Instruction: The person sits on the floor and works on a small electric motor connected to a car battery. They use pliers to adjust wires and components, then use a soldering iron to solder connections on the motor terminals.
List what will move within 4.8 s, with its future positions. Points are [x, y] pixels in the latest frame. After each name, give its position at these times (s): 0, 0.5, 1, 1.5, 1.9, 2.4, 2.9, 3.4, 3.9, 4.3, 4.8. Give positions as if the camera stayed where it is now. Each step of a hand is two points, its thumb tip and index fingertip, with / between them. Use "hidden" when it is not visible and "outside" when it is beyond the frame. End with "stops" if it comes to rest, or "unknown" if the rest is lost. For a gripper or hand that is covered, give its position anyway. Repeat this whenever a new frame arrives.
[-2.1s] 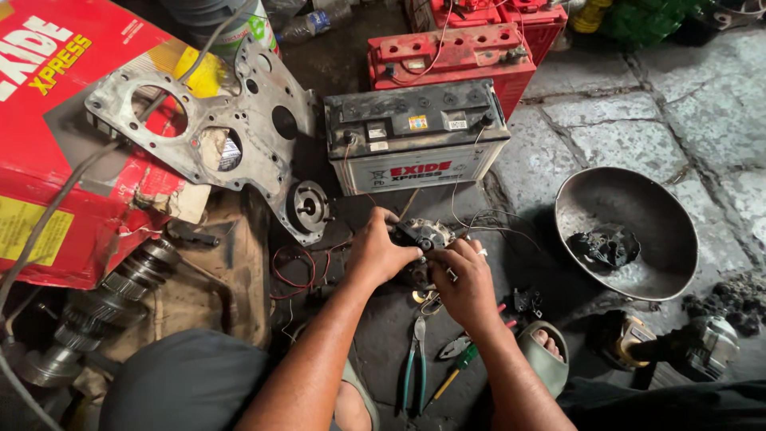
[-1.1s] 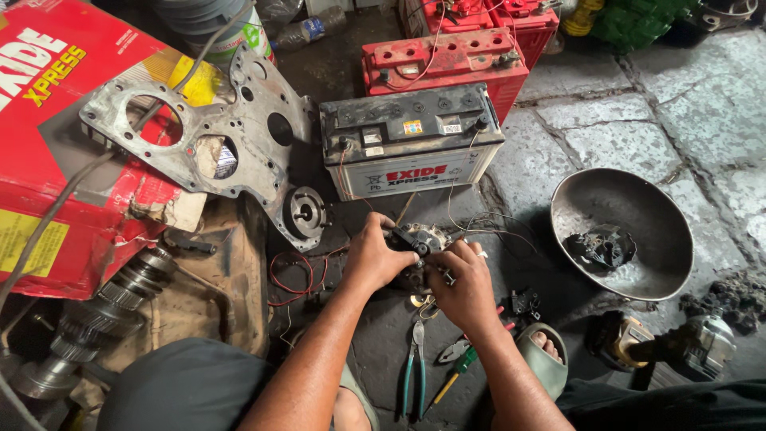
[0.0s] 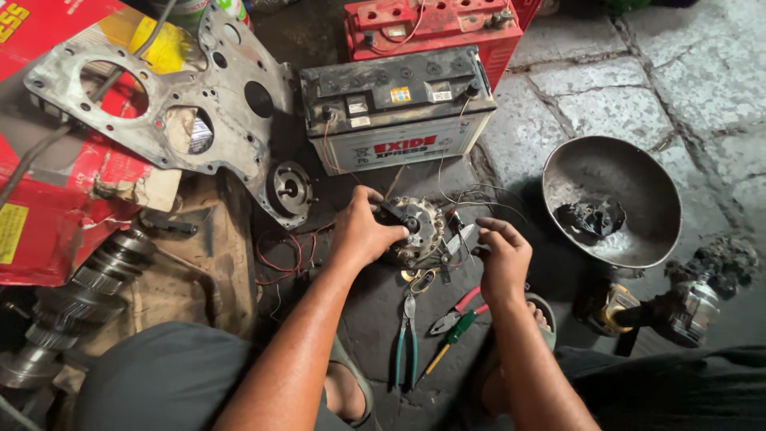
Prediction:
black alternator motor: [410, 231] [407, 234] [404, 238] [473, 174] [644, 91] [627, 148] [617, 185] [561, 165] [558, 150] [524, 136] [474, 149]
left hand: [404, 231]/[374, 199] [399, 239]/[365, 207] [397, 238]/[393, 231] [446, 239]/[415, 119] [483, 219]/outside unknown
right hand: [486, 232]/[481, 221] [457, 230]/[446, 240] [438, 254]/[431, 232] [514, 196]/[522, 135] [624, 291]/outside unknown

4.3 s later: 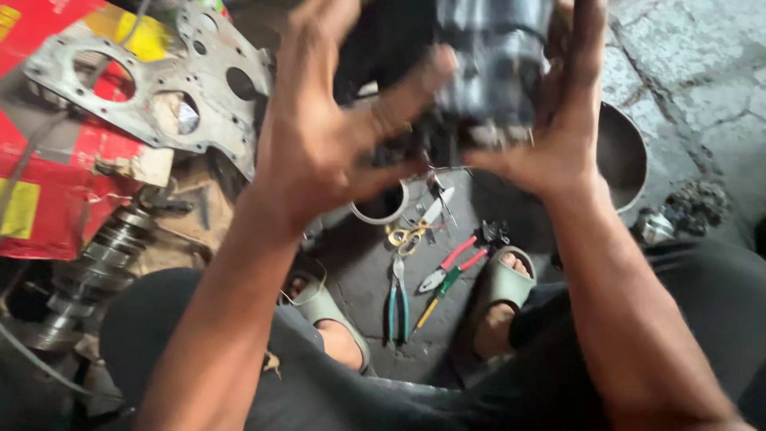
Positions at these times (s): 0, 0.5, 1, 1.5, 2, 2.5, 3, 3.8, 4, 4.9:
black alternator motor: [461, 72] [415, 83] [391, 50] [446, 44] [484, 69] [498, 65] [497, 63] [384, 67] [389, 70] [445, 29]
red-handled pliers: [449, 267] [449, 267] [449, 267] [449, 267] [449, 267] [449, 267] [449, 267] [449, 267] [452, 260] [740, 35]
left hand: [406, 171]/[438, 89] [409, 185]/[333, 31] [311, 26]/[361, 16] [391, 61]/outside [466, 101]/outside [515, 84]/[481, 1] [448, 45]/[446, 30] [265, 60]/[309, 39] [277, 87]/[317, 64] [353, 44]/[370, 15]
right hand: [455, 150]/[595, 20] [425, 174]/[527, 25] [415, 150]/[474, 5] outside [648, 6]/outside outside outside [474, 247]/[467, 223] [452, 273]/[439, 251] [606, 66]/[660, 50]

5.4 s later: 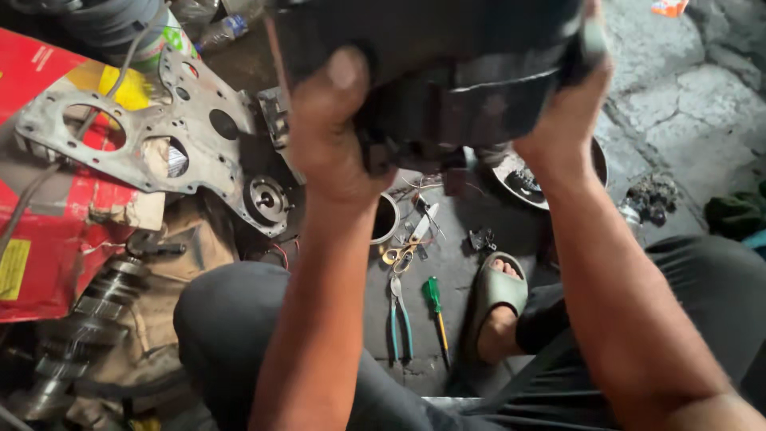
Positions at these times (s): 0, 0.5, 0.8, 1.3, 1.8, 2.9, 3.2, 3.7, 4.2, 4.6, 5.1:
black alternator motor: [437, 72] [375, 126] [350, 156] [373, 231] [381, 236] [382, 228] [382, 216] stops
red-handled pliers: [590, 42] [494, 191] [466, 263] [444, 239] stops
left hand: [359, 79]/[366, 78] [328, 104]/[296, 88] [293, 152]/[321, 133] [326, 214]/[351, 211] [338, 226]/[379, 233] [348, 231]/[312, 232] [369, 234]/[361, 187] [377, 250]/[354, 195] [397, 238]/[378, 212] [394, 234]/[381, 208] [393, 246]/[367, 199]
right hand: [591, 22]/[594, 3] [493, 202]/[499, 195] [466, 281]/[483, 269] [422, 179]/[395, 178] [380, 190]/[372, 194] [407, 179]/[402, 181] [451, 199]/[449, 200] [428, 256]/[428, 253] [450, 209]/[456, 213] [487, 153]/[482, 145] [417, 218]/[412, 212]

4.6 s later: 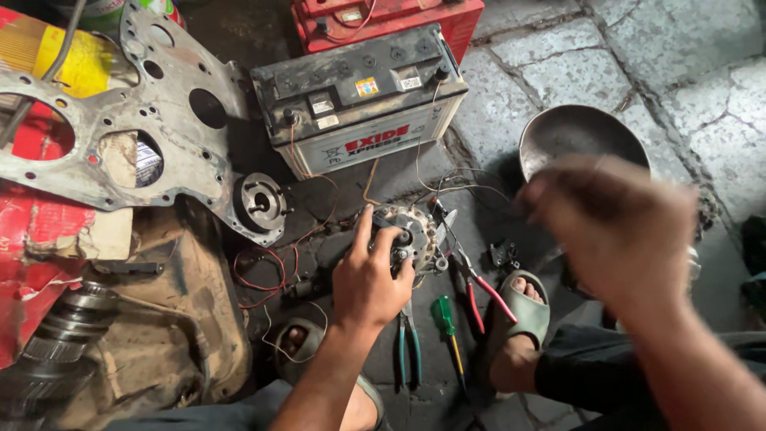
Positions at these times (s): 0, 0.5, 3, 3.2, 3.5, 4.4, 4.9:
left hand: [411, 260]/[397, 230] [409, 276]/[382, 220] unknown
right hand: [547, 194]/[540, 182] [436, 240]/[431, 232] unknown

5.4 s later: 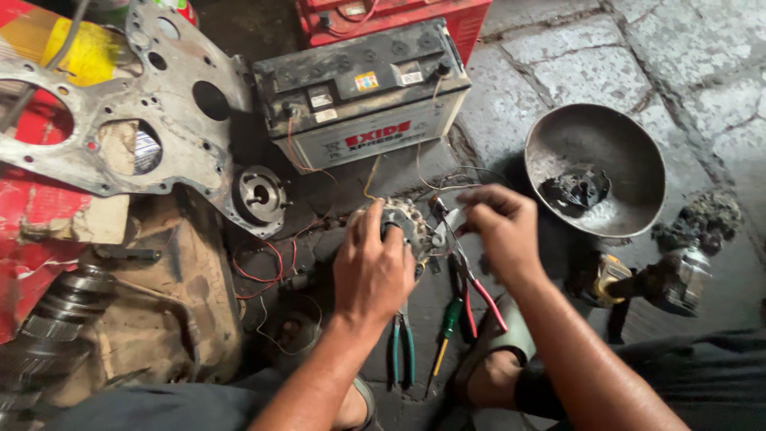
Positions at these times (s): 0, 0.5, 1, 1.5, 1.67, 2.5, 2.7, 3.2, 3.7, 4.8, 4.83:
red-handled pliers: [473, 287] [473, 287] [507, 255] outside outside [764, 86] [750, 104] hidden [546, 297] [371, 191] [369, 190]
left hand: [404, 248]/[392, 232] [393, 248]/[385, 236] [389, 249]/[384, 234] [394, 244]/[388, 229] [390, 248]/[392, 227] [397, 252]/[385, 240] [393, 252]/[386, 240] [390, 247]/[383, 231] [455, 292]/[442, 236] [390, 241]/[379, 197] [390, 241]/[381, 199]
right hand: [473, 211]/[463, 201] [476, 262]/[486, 255] [475, 245]/[488, 256] outside/[729, 80] [747, 103]/[703, 101] [644, 119]/[581, 127] [627, 125]/[569, 133] [589, 151]/[558, 150] [501, 292]/[478, 276] [489, 220]/[462, 159] [486, 220]/[458, 160]

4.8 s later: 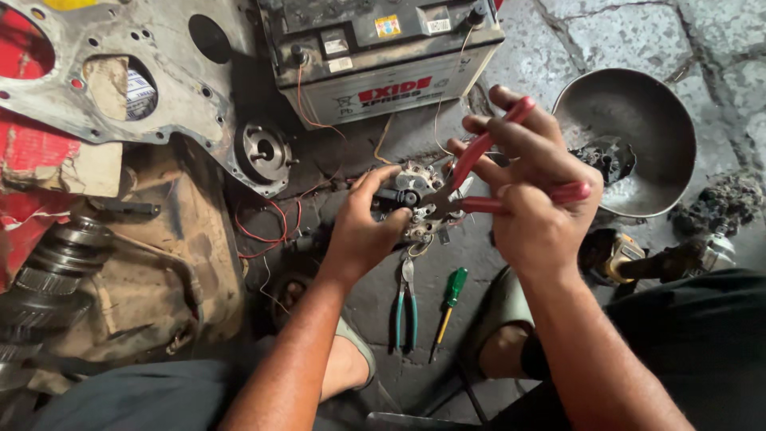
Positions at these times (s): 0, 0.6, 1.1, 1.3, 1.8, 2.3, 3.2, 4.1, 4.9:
red-handled pliers: [482, 180] [477, 187] [480, 184] [477, 186] [481, 182] [472, 191] [473, 194] stops
left hand: [402, 209]/[394, 164] [411, 215]/[387, 178] [414, 215]/[400, 169] [412, 213]/[400, 168] [410, 212]/[398, 165] [408, 214]/[403, 169] stops
right hand: [514, 195]/[491, 126] [495, 171]/[480, 154] [507, 176]/[487, 161] [499, 187]/[473, 174] [509, 179]/[493, 145] [495, 196]/[472, 170] [500, 197]/[474, 176] [510, 198]/[503, 143] [498, 196]/[486, 148]

